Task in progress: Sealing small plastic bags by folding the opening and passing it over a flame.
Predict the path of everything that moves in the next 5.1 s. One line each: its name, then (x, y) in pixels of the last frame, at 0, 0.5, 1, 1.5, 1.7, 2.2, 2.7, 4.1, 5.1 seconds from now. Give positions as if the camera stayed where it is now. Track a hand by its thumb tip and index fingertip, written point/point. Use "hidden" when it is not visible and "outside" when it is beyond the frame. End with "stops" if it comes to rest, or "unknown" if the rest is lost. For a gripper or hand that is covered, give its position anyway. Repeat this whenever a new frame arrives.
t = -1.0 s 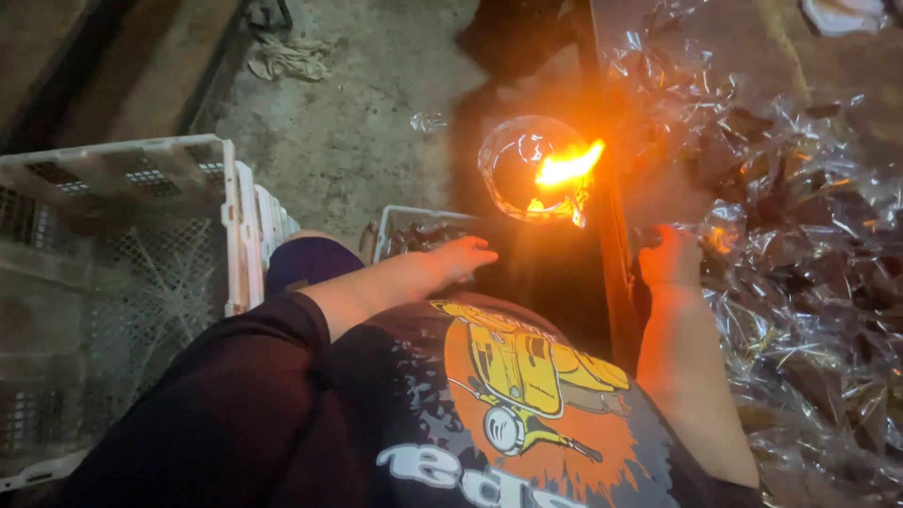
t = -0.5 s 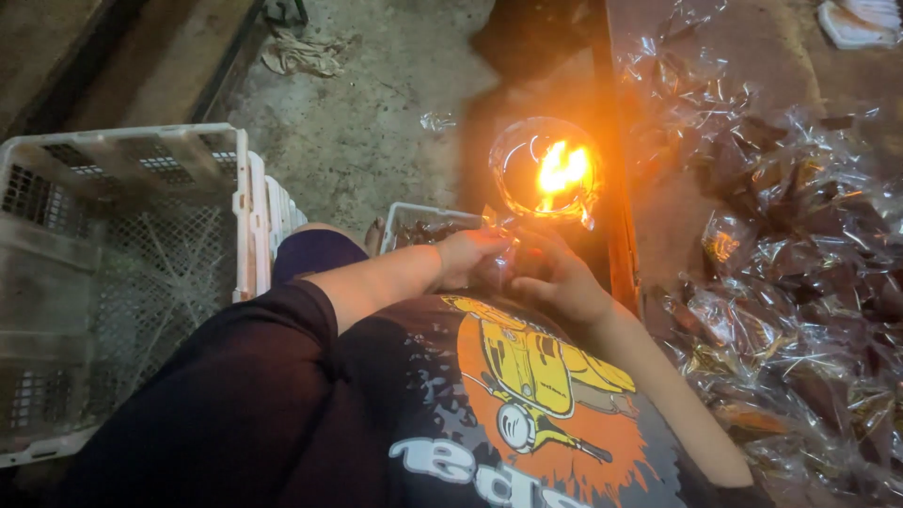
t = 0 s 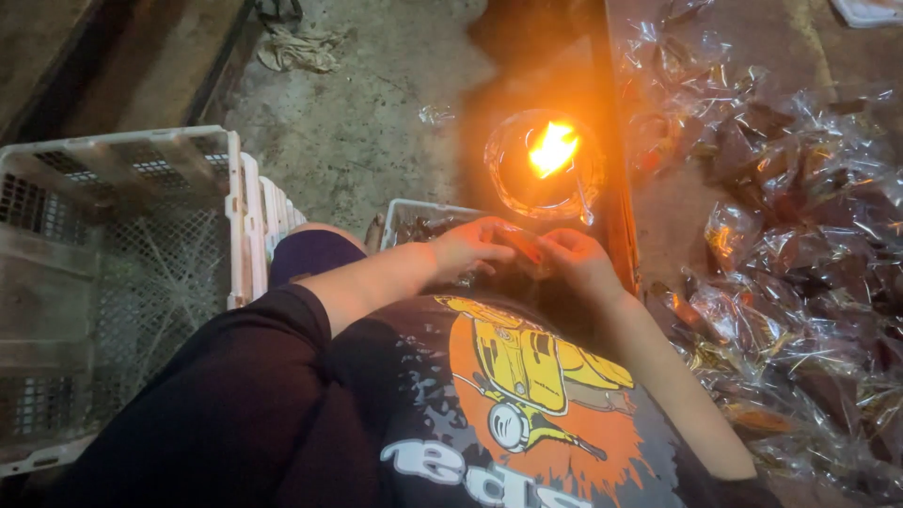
small clear plastic bag with brown contents: (522, 247) (522, 239) (517, 247) (525, 256) (515, 243) (546, 234) (523, 244) hidden hidden
small clear plastic bag with brown contents: hidden hidden hidden hidden hidden hidden hidden (771, 288) (802, 251)
left hand: (514, 245)/(519, 224) (509, 230)/(505, 220) (511, 234)/(501, 236) (528, 291)/(524, 254) (527, 262)/(519, 258) (532, 237)/(535, 248) (519, 244)/(511, 203) (239, 223)/(228, 198) (242, 219)/(235, 199)
right hand: (536, 241)/(539, 244) (535, 231)/(543, 231) (542, 232)/(545, 226) (561, 217)/(557, 234) (604, 214)/(594, 223) (577, 211)/(570, 214) (554, 232)/(549, 244) (745, 278)/(802, 270) (841, 252)/(818, 250)

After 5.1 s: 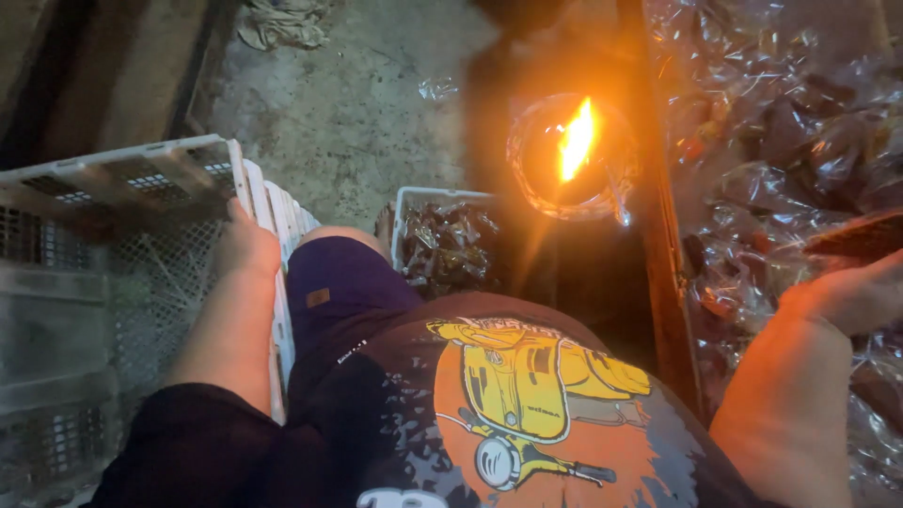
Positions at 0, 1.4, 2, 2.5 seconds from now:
small clear plastic bag with brown contents: (861, 237) (549, 217) (553, 246) (556, 252)
left hand: (248, 227)/(237, 205) (523, 220)/(506, 198) (534, 230)/(524, 233) (560, 286)/(550, 246)
right hand: outside/(877, 234) (594, 216)/(601, 221) (564, 231)/(572, 224) (574, 245)/(576, 243)

